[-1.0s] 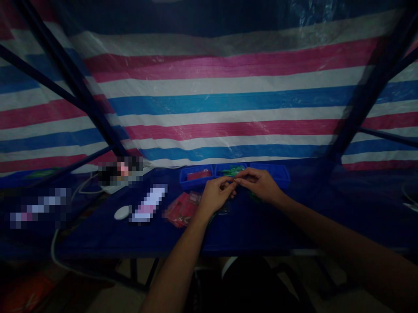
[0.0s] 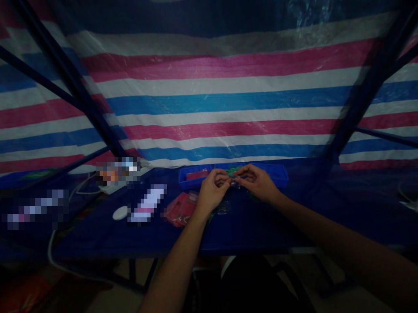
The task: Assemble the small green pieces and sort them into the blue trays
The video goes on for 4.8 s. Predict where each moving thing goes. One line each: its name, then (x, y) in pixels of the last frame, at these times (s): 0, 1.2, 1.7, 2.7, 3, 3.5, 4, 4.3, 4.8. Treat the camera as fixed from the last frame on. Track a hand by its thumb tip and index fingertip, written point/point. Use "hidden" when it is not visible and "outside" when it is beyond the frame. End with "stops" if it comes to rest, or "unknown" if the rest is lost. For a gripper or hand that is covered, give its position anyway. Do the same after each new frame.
small clear plastic bag: (234, 182) (234, 181) (248, 161) hidden hidden hidden (260, 174) stops
small packet of green pieces: hidden hidden hidden hidden hidden hidden hidden (238, 194) (232, 180)
left hand: (232, 181)/(228, 175) (233, 183)/(233, 180) (236, 194)/(239, 192) (233, 188)/(236, 179) (232, 188)/(235, 179) (230, 186)/(233, 183) (231, 186)/(234, 185) (232, 186)/(235, 184) (233, 184)/(233, 177)
right hand: (237, 182)/(239, 177) (239, 180)/(238, 172) (254, 163)/(251, 160) (241, 183)/(238, 175) (241, 178)/(241, 173) (247, 175)/(254, 178) (263, 204)/(252, 200) (249, 198)/(242, 197) (238, 182)/(236, 177)

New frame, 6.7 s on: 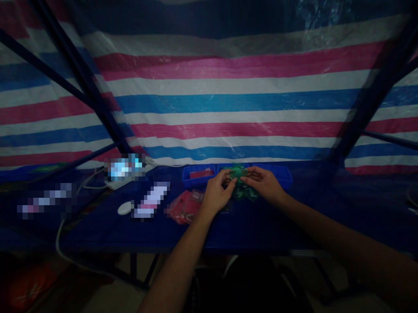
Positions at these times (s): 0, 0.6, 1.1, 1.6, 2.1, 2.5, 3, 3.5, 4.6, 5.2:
small packet of green pieces: (236, 175) (224, 163) hidden hidden hidden hidden hidden hidden hidden hidden
bunch of green piece packets: (243, 193) (243, 193) (242, 190) (239, 184) (236, 176) (238, 173) (238, 178) (239, 173) (241, 174) (237, 175)
left hand: (237, 181)/(237, 173) (220, 174)/(224, 167) (230, 181)/(231, 174) (238, 183)/(241, 178) (239, 184)/(237, 170) (238, 182)/(236, 169) (235, 178)/(238, 173) (236, 179)/(235, 172) (242, 185)/(241, 174) (236, 182)/(237, 174)
right hand: (243, 180)/(243, 174) (245, 177)/(243, 174) (239, 196)/(235, 189) (241, 191)/(236, 190) (242, 182)/(241, 172) (247, 176)/(248, 167) (249, 180)/(242, 172) (245, 176)/(248, 172) (246, 176)/(247, 173) (243, 181)/(241, 175)

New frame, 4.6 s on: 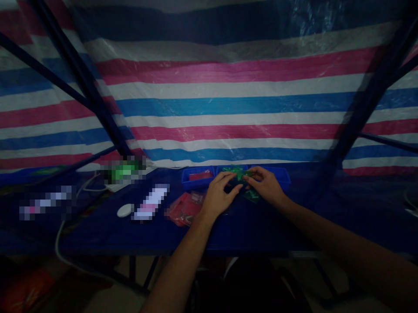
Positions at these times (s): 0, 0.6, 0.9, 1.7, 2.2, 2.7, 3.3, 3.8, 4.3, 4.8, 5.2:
bunch of green piece packets: (240, 176) (236, 177) (238, 178) (234, 182) (236, 178) (236, 177) (235, 183) (235, 179) stops
left hand: (241, 186)/(240, 176) (235, 184)/(236, 175) (230, 183)/(238, 180) (239, 186)/(235, 187) (235, 184)/(237, 179) (231, 182)/(237, 180) (241, 187)/(238, 184) (235, 185)/(239, 183) (236, 182)/(237, 180) stops
right hand: (244, 178)/(246, 175) (242, 183)/(240, 177) (246, 181)/(243, 180) (244, 182)/(239, 182) (243, 183)/(240, 177) (246, 182)/(243, 181) (246, 184)/(240, 185) (245, 183)/(240, 182) stops

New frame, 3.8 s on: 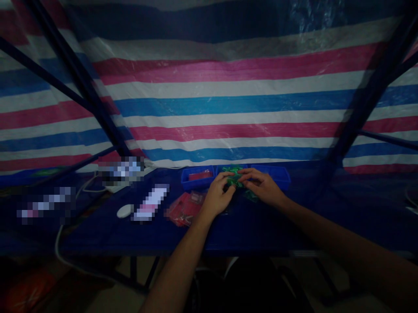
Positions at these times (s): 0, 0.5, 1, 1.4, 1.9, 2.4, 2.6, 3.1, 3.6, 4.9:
bunch of green piece packets: (234, 179) (234, 178) (234, 178) (234, 178) (234, 178) (235, 175) (235, 178) (233, 170) stops
left hand: (234, 185)/(239, 183) (235, 182)/(236, 180) (235, 182)/(236, 182) (235, 181)/(235, 181) (238, 184)/(235, 174) (234, 181)/(235, 178) (235, 183)/(236, 177) (233, 181)/(229, 165) (230, 180)/(231, 177) (252, 207)/(255, 197)
right hand: (245, 183)/(239, 182) (245, 183)/(239, 181) (245, 183)/(239, 180) (245, 182)/(240, 179) (243, 184)/(236, 180) (245, 178)/(241, 179) (243, 180)/(239, 181) (245, 179)/(240, 170) (242, 183)/(239, 177) (241, 179)/(237, 175)

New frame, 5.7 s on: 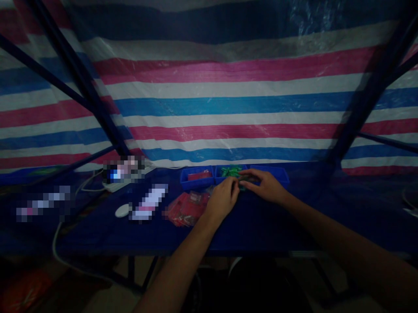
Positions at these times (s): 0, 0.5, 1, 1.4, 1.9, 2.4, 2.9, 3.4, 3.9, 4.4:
small packet of green pieces: (240, 184) (242, 180) (237, 177) (234, 175) (240, 177) (234, 175) (237, 178) (236, 175) (237, 176) (250, 163)
left hand: (238, 186)/(240, 185) (239, 186)/(241, 178) (236, 186)/(239, 177) (236, 183)/(234, 170) (243, 188)/(240, 172) (234, 181)/(233, 171) (240, 187)/(239, 174) (235, 181)/(235, 171) (235, 180)/(234, 173) (244, 201)/(244, 196)
right hand: (243, 183)/(239, 175) (244, 181)/(246, 173) (243, 179)/(239, 170) (243, 181)/(242, 179) (244, 179)/(246, 178) (244, 180)/(242, 181) (244, 179)/(239, 174) (243, 181)/(242, 176) (245, 178)/(245, 177) (254, 165)/(257, 161)

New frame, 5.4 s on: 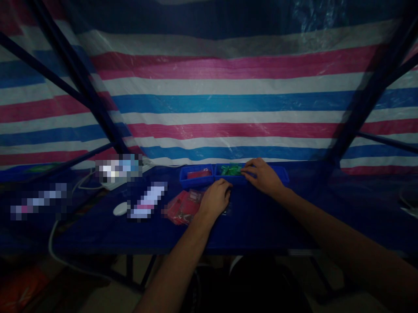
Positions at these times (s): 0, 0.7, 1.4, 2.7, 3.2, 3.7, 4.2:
small clear plastic bag: (229, 190) (233, 181) (235, 180) (239, 183) (240, 180) (235, 184) (237, 181)
left hand: (229, 191)/(234, 187) (232, 186)/(237, 173) (234, 186)/(236, 171) (237, 185)/(240, 180) (239, 184)/(240, 176) (235, 182)/(237, 179) (236, 185)/(236, 173)
right hand: (246, 174)/(240, 171) (240, 185)/(235, 177) (239, 187)/(238, 181) (241, 181)/(241, 182) (244, 181)/(242, 177) (241, 189)/(240, 189) (246, 181)/(243, 179)

